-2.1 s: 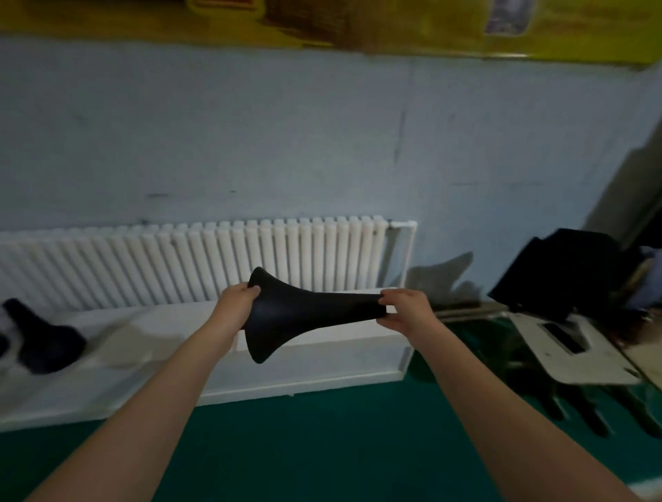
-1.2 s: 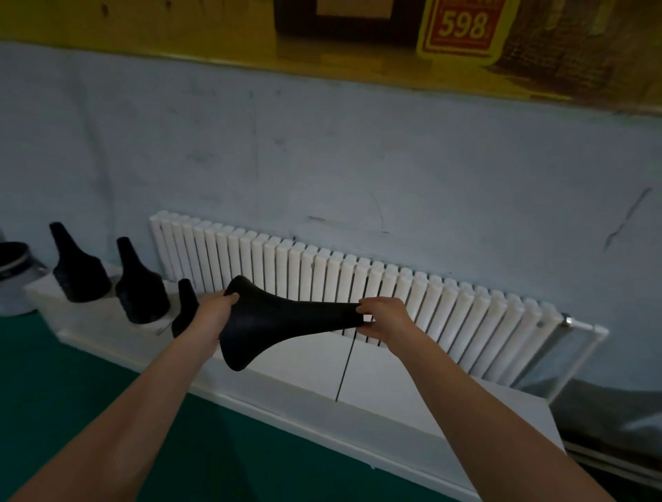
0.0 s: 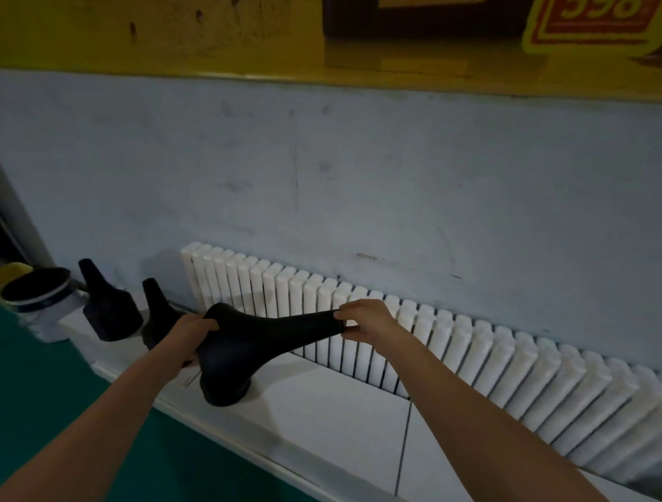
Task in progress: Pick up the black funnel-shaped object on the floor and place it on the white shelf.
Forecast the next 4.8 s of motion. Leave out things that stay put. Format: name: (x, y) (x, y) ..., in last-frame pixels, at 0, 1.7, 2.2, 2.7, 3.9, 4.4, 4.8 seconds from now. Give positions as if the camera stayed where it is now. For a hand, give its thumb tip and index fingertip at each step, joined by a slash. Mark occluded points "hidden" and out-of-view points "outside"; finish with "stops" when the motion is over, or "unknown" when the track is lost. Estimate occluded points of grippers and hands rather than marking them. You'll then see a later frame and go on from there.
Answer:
black funnel-shaped cone: (257, 340) (217, 335) (217, 335) (217, 335) hidden hidden hidden
left hand: (215, 325)/(215, 327) (182, 302)/(179, 300) (207, 244)/(211, 246) (270, 226)/(274, 229) (325, 262)/(329, 269) (385, 440)/(386, 466) outside
right hand: (332, 316)/(336, 312) (227, 276)/(226, 276) (245, 234)/(242, 236) (312, 222)/(308, 226) (363, 303)/(359, 303) outside unknown

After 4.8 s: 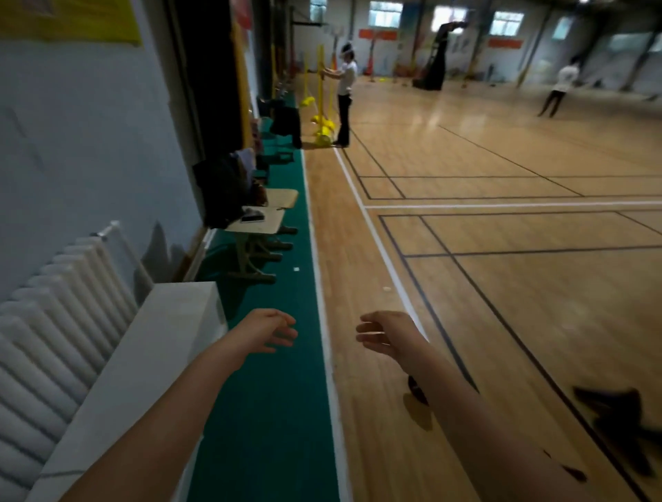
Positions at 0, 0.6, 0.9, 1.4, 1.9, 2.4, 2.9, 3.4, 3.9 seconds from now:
left hand: (283, 320)/(296, 324) (355, 287)/(362, 293) (384, 287)/(391, 294) (489, 277)/(492, 285) (505, 246)/(506, 253) (508, 223)/(510, 229) (497, 242)/(498, 247) (459, 292)/(456, 298) (430, 355)/(435, 353)
right hand: (370, 319)/(361, 323) (437, 318)/(429, 321) (464, 323)/(455, 324) (570, 313)/(559, 315) (573, 267)/(565, 267) (567, 234)/(561, 234) (545, 245)/(540, 249) (500, 289)/(497, 294) (458, 351)/(458, 353)

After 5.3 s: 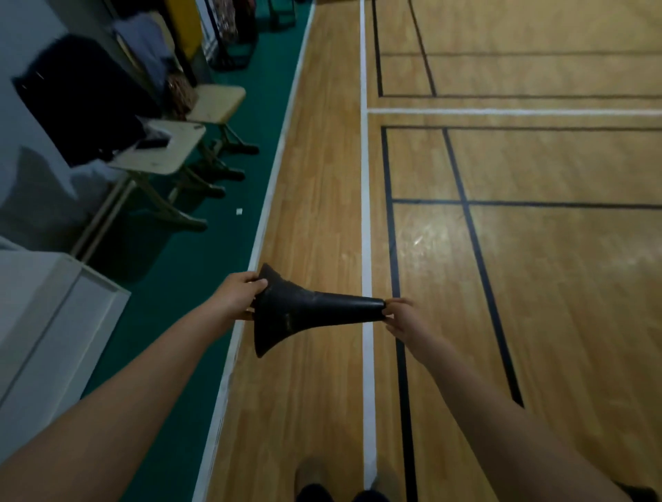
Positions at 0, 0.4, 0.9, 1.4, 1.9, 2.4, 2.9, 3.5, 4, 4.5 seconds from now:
scuffed black funnel-shaped cone: (302, 309) (284, 276) (230, 288) outside outside hidden hidden outside outside outside
left hand: (267, 277)/(269, 273) (221, 238)/(233, 243) (107, 278)/(129, 286) outside unknown
right hand: (385, 311)/(382, 304) (395, 268)/(392, 265) (363, 239)/(358, 239) outside unknown

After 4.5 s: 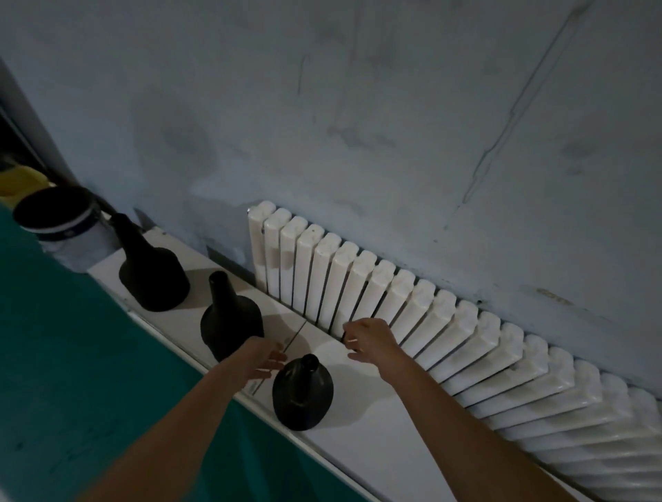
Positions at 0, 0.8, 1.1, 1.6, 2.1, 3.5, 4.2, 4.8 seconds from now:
left hand: (279, 347)/(286, 351) outside outside unknown
right hand: (339, 326)/(340, 332) (224, 365)/(220, 376) outside unknown

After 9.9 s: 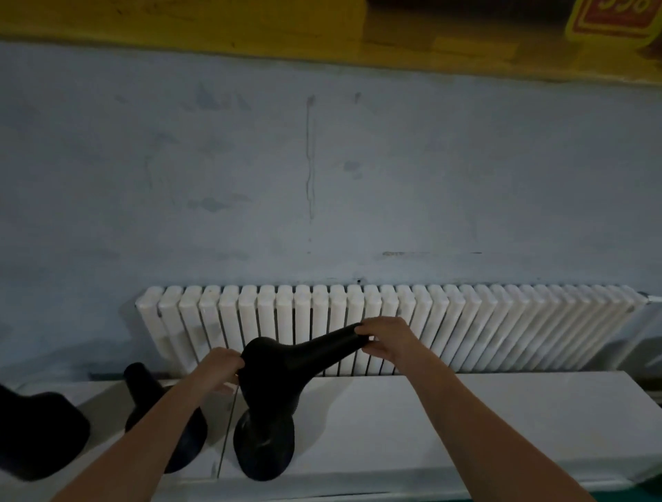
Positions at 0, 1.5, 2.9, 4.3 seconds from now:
black funnel-shaped cone: (292, 366) (254, 383) hidden hidden
left hand: (241, 369)/(246, 373) (261, 349)/(272, 352) (413, 292)/(423, 303) unknown
right hand: (355, 333)/(359, 329) (281, 350)/(290, 346) (477, 332)/(461, 321) unknown

